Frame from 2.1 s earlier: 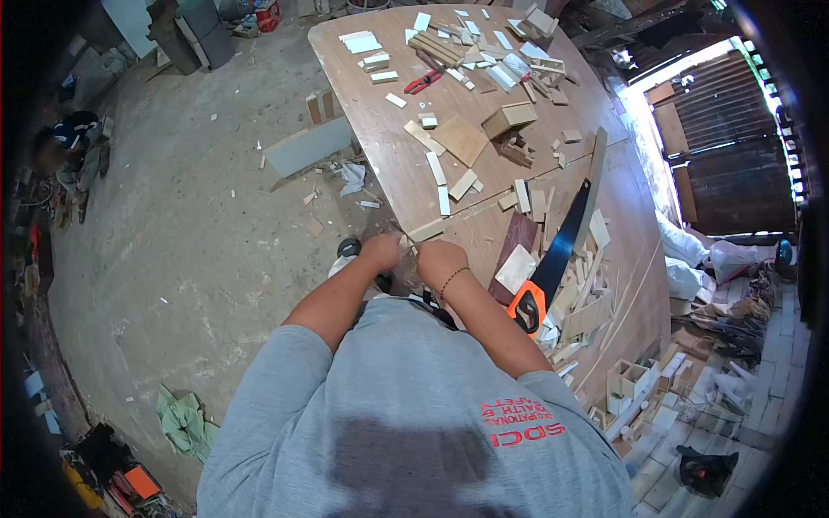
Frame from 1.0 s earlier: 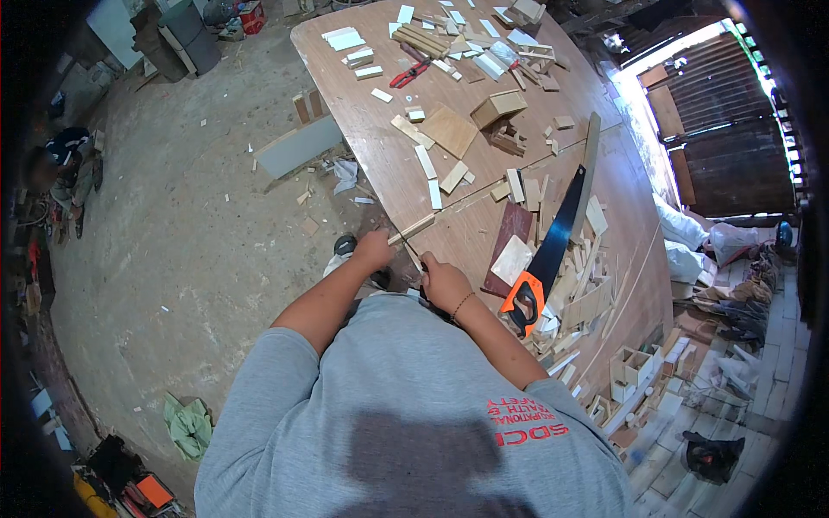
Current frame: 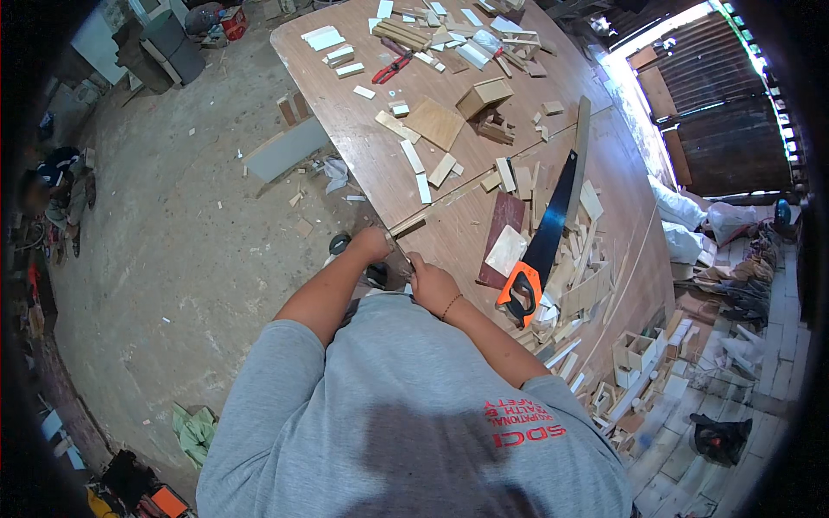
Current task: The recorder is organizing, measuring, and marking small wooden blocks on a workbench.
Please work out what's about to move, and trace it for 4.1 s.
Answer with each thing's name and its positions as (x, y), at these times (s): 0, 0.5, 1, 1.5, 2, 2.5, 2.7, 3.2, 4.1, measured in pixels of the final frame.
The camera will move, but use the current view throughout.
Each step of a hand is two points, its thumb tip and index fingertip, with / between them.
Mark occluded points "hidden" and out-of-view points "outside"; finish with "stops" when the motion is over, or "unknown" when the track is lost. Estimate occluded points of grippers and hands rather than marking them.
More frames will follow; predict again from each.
thin metal blade tool: (403, 253) (397, 246) (398, 246) (399, 247) (391, 238) (394, 240) (391, 235) (386, 236) (385, 230)
right hand: (416, 277)/(413, 260) (413, 273)/(408, 252) (417, 277)/(410, 255) (418, 266)/(409, 250) (407, 261)/(398, 243) (418, 270)/(406, 247) (411, 261)/(401, 241) (398, 255)/(388, 233) (398, 254)/(392, 232)

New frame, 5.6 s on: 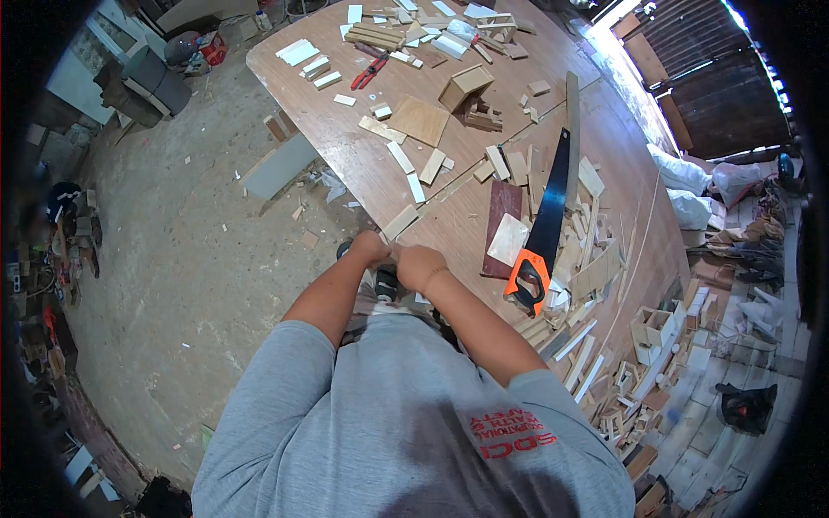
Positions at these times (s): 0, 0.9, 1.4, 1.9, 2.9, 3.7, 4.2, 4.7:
right hand: (402, 263)/(400, 255) (395, 248)/(396, 246) (398, 252)/(398, 242) (399, 257)/(398, 250) (401, 262)/(395, 252) (398, 255)/(389, 237) (391, 253)/(387, 243) (415, 270)/(403, 258)

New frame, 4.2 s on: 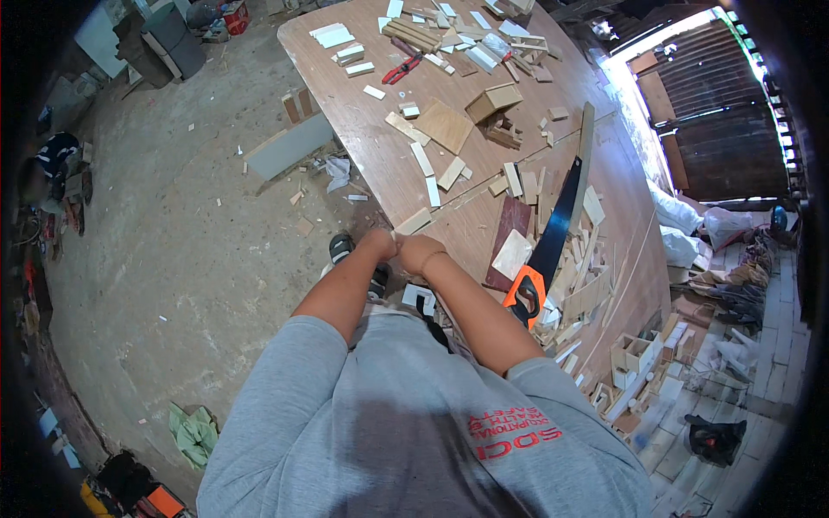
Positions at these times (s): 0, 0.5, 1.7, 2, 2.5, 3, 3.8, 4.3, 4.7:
thin metal blade tool: hidden (412, 251) (411, 256) (404, 242) (411, 257) (409, 249) (416, 258) (404, 241) (399, 240)
right hand: (403, 252)/(399, 242) (428, 272)/(415, 259) (433, 286)/(422, 266) (422, 275)/(415, 255) (423, 281)/(430, 275) (417, 269)/(423, 275) (427, 280)/(431, 287) (412, 258)/(415, 266) (402, 251)/(410, 256)

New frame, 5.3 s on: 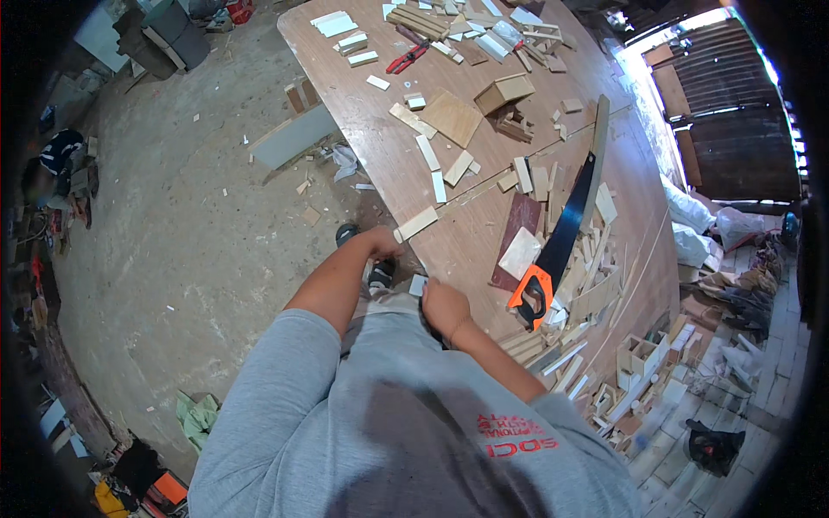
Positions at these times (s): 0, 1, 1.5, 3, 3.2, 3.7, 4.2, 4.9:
thin metal blade tool: (417, 259) (408, 232) (409, 247) (412, 243) (412, 242) (408, 235) (407, 235) (412, 247)
left hand: (399, 255)/(390, 256) (402, 255)/(395, 256) (395, 256)/(387, 257) (399, 234)/(398, 245) stops
right hand: (425, 279)/(432, 283) (410, 241)/(417, 246) (414, 267)/(424, 271) (416, 259)/(423, 262) (417, 258)/(424, 261) (411, 250)/(417, 253) (410, 249)/(416, 249) (419, 271)/(424, 271)

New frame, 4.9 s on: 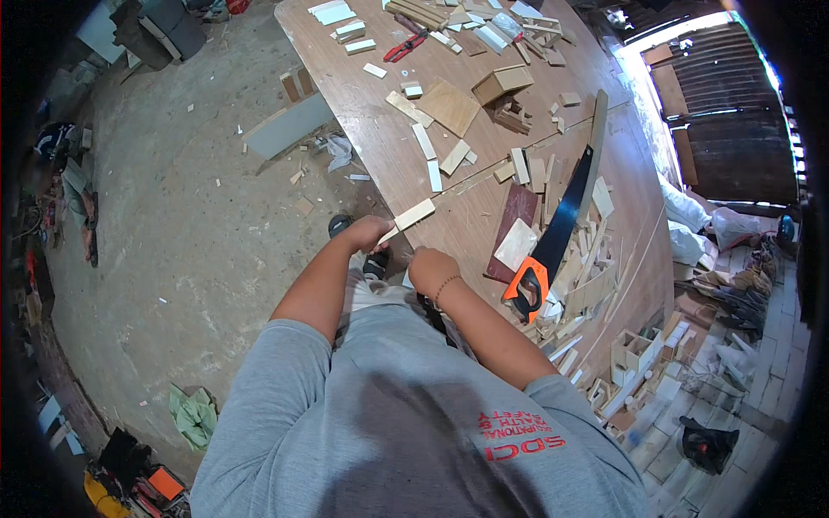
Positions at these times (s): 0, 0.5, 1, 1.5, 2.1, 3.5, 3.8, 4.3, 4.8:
thin metal blade tool: (405, 238) (405, 238) (399, 223) (407, 241) (408, 240) (407, 240) (402, 225) (406, 240) (407, 243)
right hand: (412, 263)/(418, 263) (412, 256)/(417, 259) (402, 240)/(407, 242) (410, 260)/(417, 265) (411, 261)/(418, 264) (410, 263)/(416, 270) (404, 248)/(411, 255) (409, 266)/(415, 267) (413, 264)/(421, 272)

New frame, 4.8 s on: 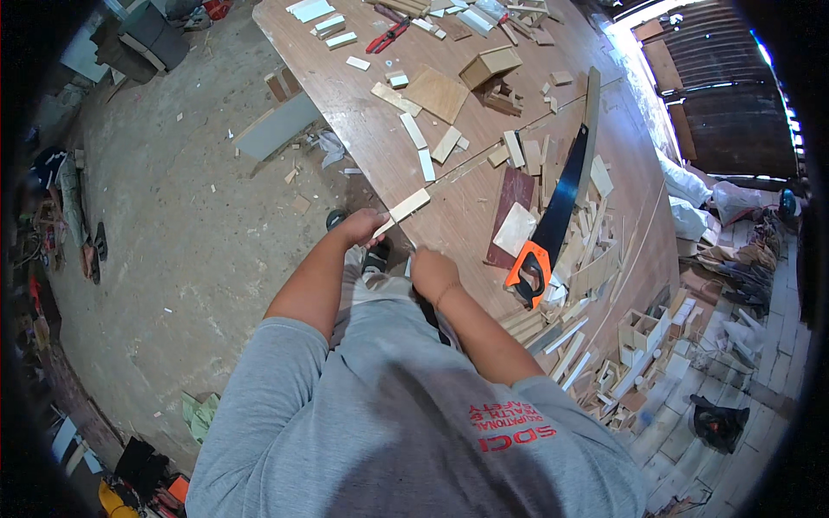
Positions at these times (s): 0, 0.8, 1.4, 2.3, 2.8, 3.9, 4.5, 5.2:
thin metal blade tool: (404, 234) (410, 239) (405, 235) (401, 224) (408, 238) (395, 218) (398, 219) (393, 216)
left hand: (389, 215)/(384, 227) (391, 215)/(386, 231) (389, 215)/(387, 228) (387, 238)/(379, 224) (381, 231)/(377, 228) (391, 214)/(383, 237) (395, 211)/(390, 232) (391, 218)/(382, 234)
right hand: (412, 256)/(420, 263) (418, 268)/(424, 273) (411, 258)/(420, 262) (404, 241)/(411, 245) (418, 265)/(426, 269) (399, 232)/(406, 234) (398, 235)/(402, 233) (390, 238)/(403, 236)

